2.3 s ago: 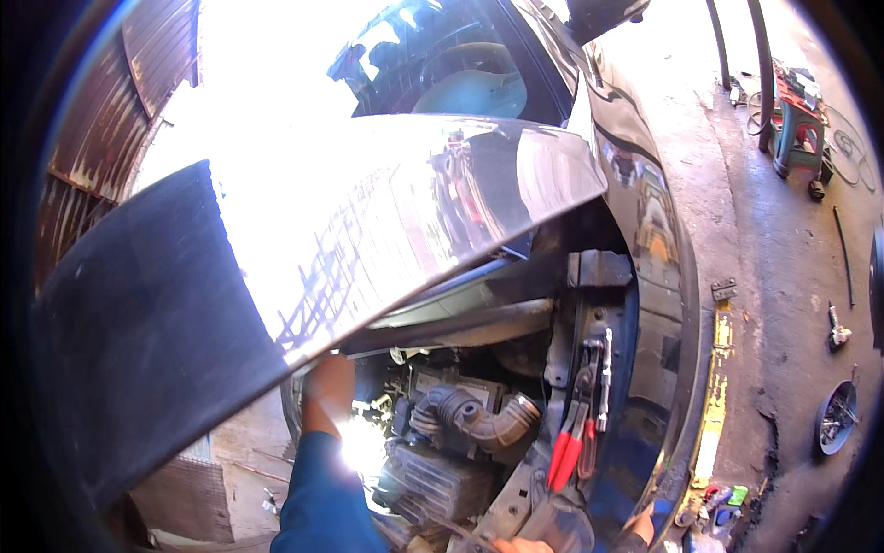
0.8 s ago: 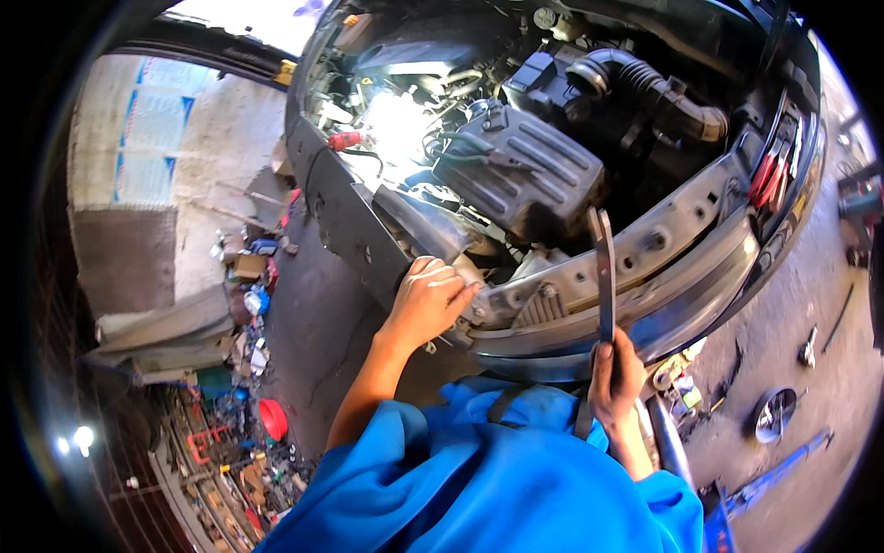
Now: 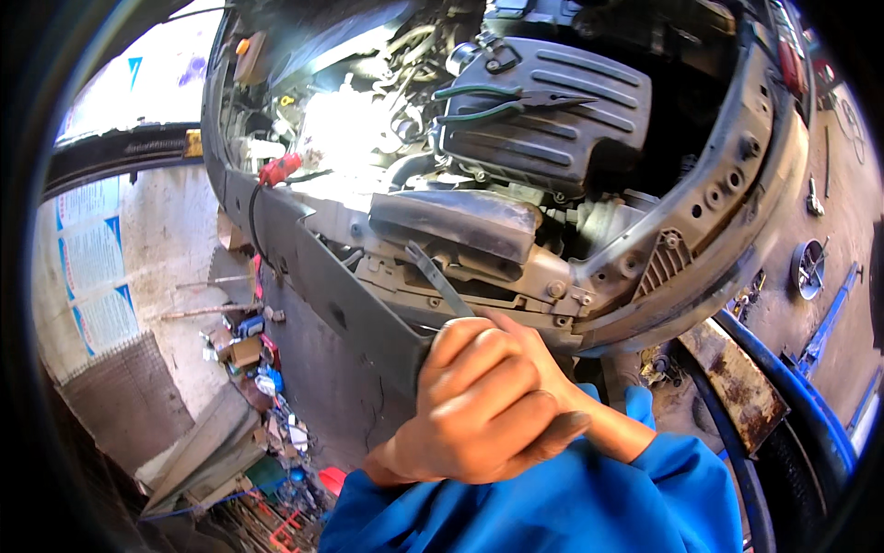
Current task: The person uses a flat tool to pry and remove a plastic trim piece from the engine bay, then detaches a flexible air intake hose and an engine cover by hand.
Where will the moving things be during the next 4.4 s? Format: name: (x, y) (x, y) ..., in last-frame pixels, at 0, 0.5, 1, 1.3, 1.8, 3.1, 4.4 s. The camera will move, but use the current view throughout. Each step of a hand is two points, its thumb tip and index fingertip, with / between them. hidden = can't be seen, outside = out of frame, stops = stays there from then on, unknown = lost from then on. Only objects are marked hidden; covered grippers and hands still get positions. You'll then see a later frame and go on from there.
flat metal pry tool: (443, 285) (437, 277) (437, 256) (439, 245) (430, 240) (429, 250) (429, 268)
long black plastic trim panel: (329, 288) (337, 283) (338, 285) (339, 279) (337, 286) (331, 270) (328, 268)
left hand: (588, 422)/(538, 401) (576, 438)/(564, 407) (535, 457)/(537, 404) (558, 438)/(555, 388) (534, 419)/(554, 377) (555, 430)/(556, 391) (562, 436)/(562, 401)
right hand: (484, 337)/(472, 311) (466, 308)/(459, 292) (470, 274)/(469, 267) (471, 256)/(469, 252) (466, 245)/(464, 245) (459, 259)/(454, 264) (456, 297)/(452, 284)

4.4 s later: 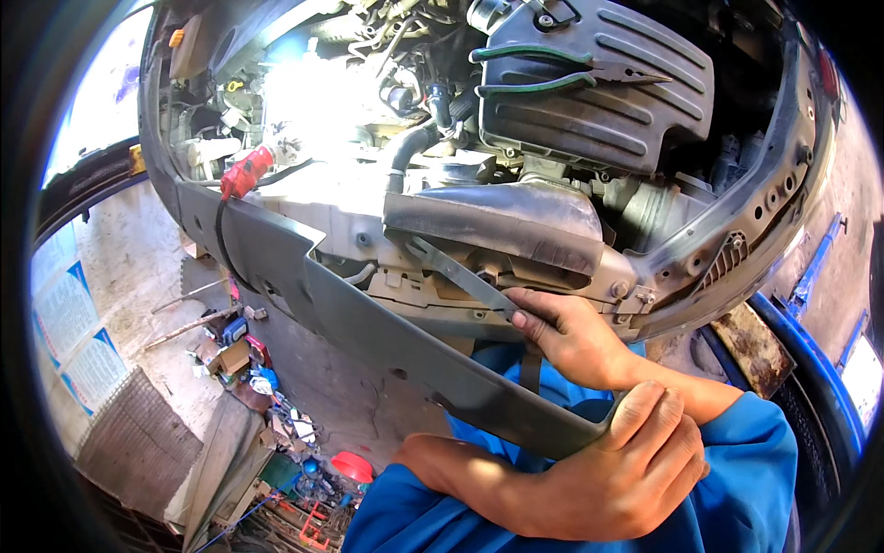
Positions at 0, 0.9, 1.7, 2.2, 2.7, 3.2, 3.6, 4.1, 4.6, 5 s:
flat metal pry tool: (471, 283) (446, 299) (455, 292) (457, 289) (461, 291) (458, 290) (450, 284) (450, 287) (693, 230) (740, 259)
long black plastic trim panel: (352, 321) (350, 314) (351, 318) (350, 312) (352, 310) (353, 309) (351, 312) (350, 313) (366, 289) (356, 274)
small black plastic clip: hidden hidden hidden hidden hidden hidden hidden hidden (679, 136) (723, 160)
left hand: (674, 471)/(675, 442) (651, 435)/(667, 415) (694, 435)/(688, 418) (671, 436)/(671, 407) (674, 431)/(673, 405) (683, 422)/(673, 400) (690, 428)/(677, 401) (689, 429)/(681, 403) (675, 366)/(669, 354) (788, 259)/(769, 191)
right hand: (515, 318)/(501, 298) (477, 358)/(477, 327) (492, 336)/(482, 315) (502, 331)/(489, 314) (502, 339)/(494, 314) (495, 329)/(485, 306) (488, 322)/(475, 297) (498, 329)/(483, 305) (693, 315)/(698, 277) (740, 326)/(753, 290)

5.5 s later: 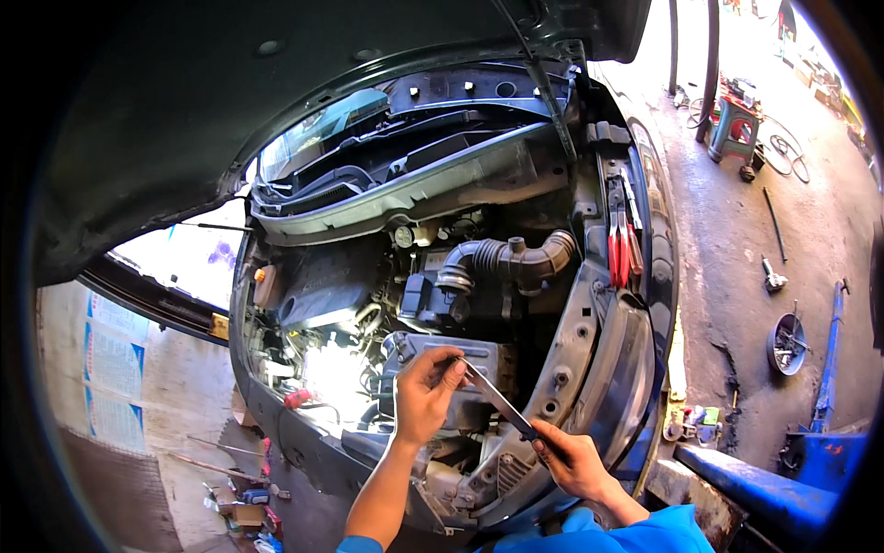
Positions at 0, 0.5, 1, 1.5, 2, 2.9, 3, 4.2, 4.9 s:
flat metal pry tool: (501, 405) (537, 308) (530, 341) (537, 333) (545, 325) (629, 184) (630, 180) hidden hidden
long black plastic trim panel: (331, 467) (331, 467) (331, 467) (331, 467) (331, 467) (331, 467) (331, 467) (307, 480) (319, 465)
small black plastic clip: (457, 361) (476, 222) (363, 143) hidden hidden hidden hidden hidden hidden
left hand: (464, 366)/(461, 355) (476, 217)/(477, 215) (359, 144)/(356, 143) (372, 127)/(369, 127) (362, 183)/(365, 181) (472, 478)/(465, 477) (471, 478)/(463, 476) (408, 539)/(397, 540) (449, 519)/(435, 521)
right hand: (536, 449)/(532, 421) (558, 360)/(558, 336) (568, 392)/(565, 370) (574, 372)/(574, 344) (571, 362)/(570, 348) (629, 206)/(635, 206) (627, 205)/(634, 203) (426, 480)/(410, 435) (417, 459)/(407, 424)

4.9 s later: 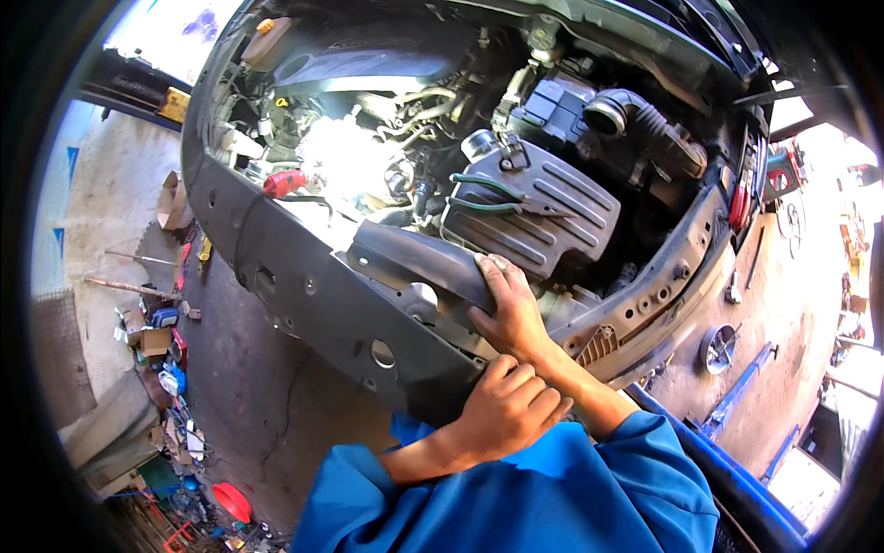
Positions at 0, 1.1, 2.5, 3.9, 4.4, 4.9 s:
long black plastic trim panel: (320, 297) (274, 217) stops
black air duct with wide scoop: (428, 265) (611, 282) (240, 371) (189, 341) (159, 274) (146, 221)
left hand: (566, 406)/(542, 407) (462, 395)/(465, 374) (278, 412)/(284, 417) (209, 362)/(211, 365) (169, 292)/(170, 297) (147, 235)/(147, 240)
right hand: (474, 307)/(483, 255) (761, 300)/(750, 260) (385, 444)/(379, 421) (199, 332)/(198, 335) (158, 239)/(159, 240) (162, 231)/(163, 230)

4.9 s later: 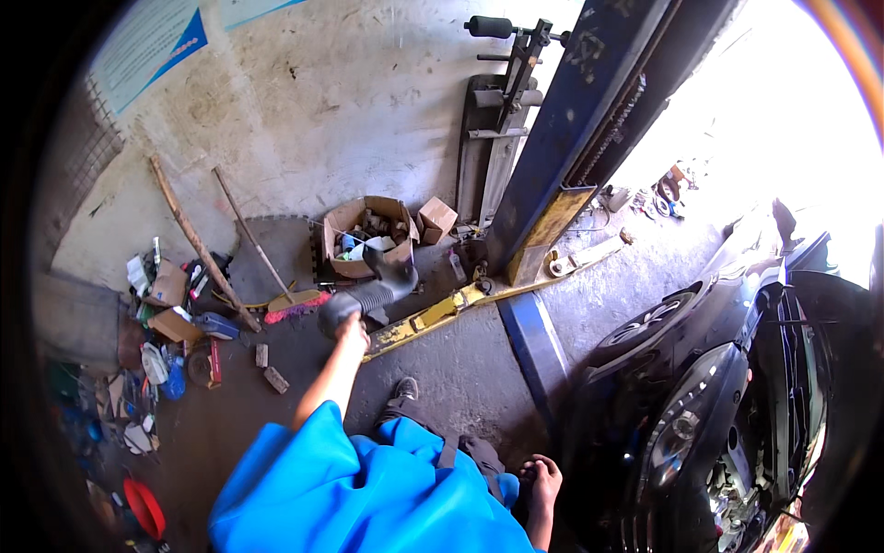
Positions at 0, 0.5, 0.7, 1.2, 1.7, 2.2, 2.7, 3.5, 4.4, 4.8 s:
black air duct with wide scoop: (373, 293) (345, 240) stops
curved ribbed air intake hose: (755, 515) (755, 515) (755, 515) (755, 515) (755, 515) (755, 515) (755, 515) (756, 514) (780, 525) outside
EURO-SFG engine cover: (734, 445) (734, 445) (734, 445) (734, 445) (734, 445) (734, 445) (733, 447) (740, 451) (766, 490) (691, 517)
left hand: (346, 307)/(345, 317) (379, 299)/(378, 306) (438, 347)/(440, 353) (540, 432)/(540, 435) (699, 487)/(696, 489) (717, 454)/(714, 458) (717, 430)/(706, 439) (727, 439)/(723, 433) (729, 497)/(732, 492) (638, 526)/(638, 518)
right hand: (537, 456)/(532, 452) (527, 470)/(526, 465) (510, 501)/(511, 497) outside outside outside outside (755, 504)/(752, 506) (765, 549)/(762, 549) (770, 532)/(769, 527)

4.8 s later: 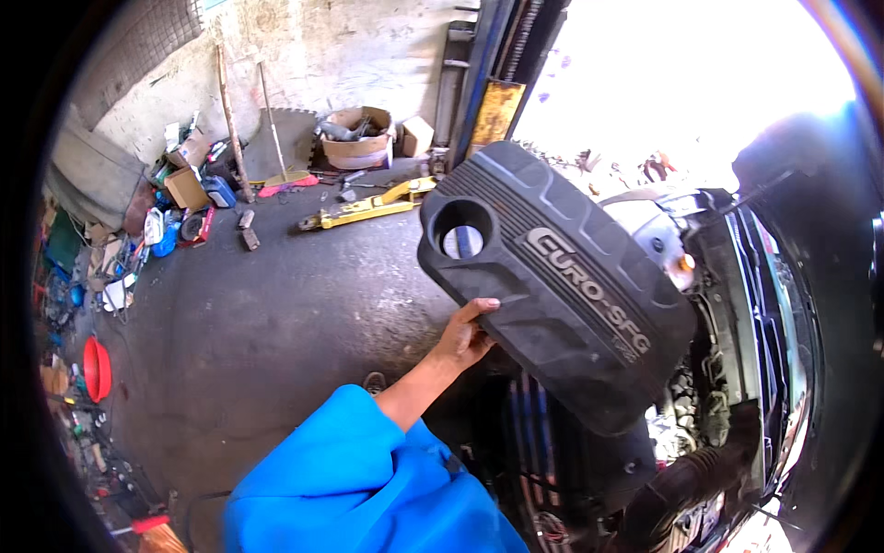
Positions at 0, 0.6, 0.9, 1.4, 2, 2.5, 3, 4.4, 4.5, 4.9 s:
curved ribbed air intake hose: (684, 484) (429, 254) (418, 226) (420, 132) (390, 112) (360, 104) (331, 94) hidden hidden hidden
EURO-SFG engine cover: (559, 283) (249, 276) (264, 244) (340, 132) (350, 106) (343, 110) (343, 110) hidden hidden hidden
left hand: (487, 299)/(493, 297) (235, 294)/(240, 292) (236, 260)/(241, 264) (318, 142)/(322, 148) (339, 118)/(340, 131) (326, 168)/(330, 176) (309, 218)/(312, 222) (378, 321)/(376, 325) (365, 363)/(364, 363) (394, 422)/(392, 419)
right hand: (753, 431)/(749, 425) (445, 284)/(439, 305) (418, 229)/(413, 246) (417, 121)/(417, 131) (383, 108)/(382, 114) (349, 89)/(349, 93) (322, 155)/(327, 158) (280, 341)/(279, 344) (282, 349)/(282, 352) (278, 396)/(278, 394)

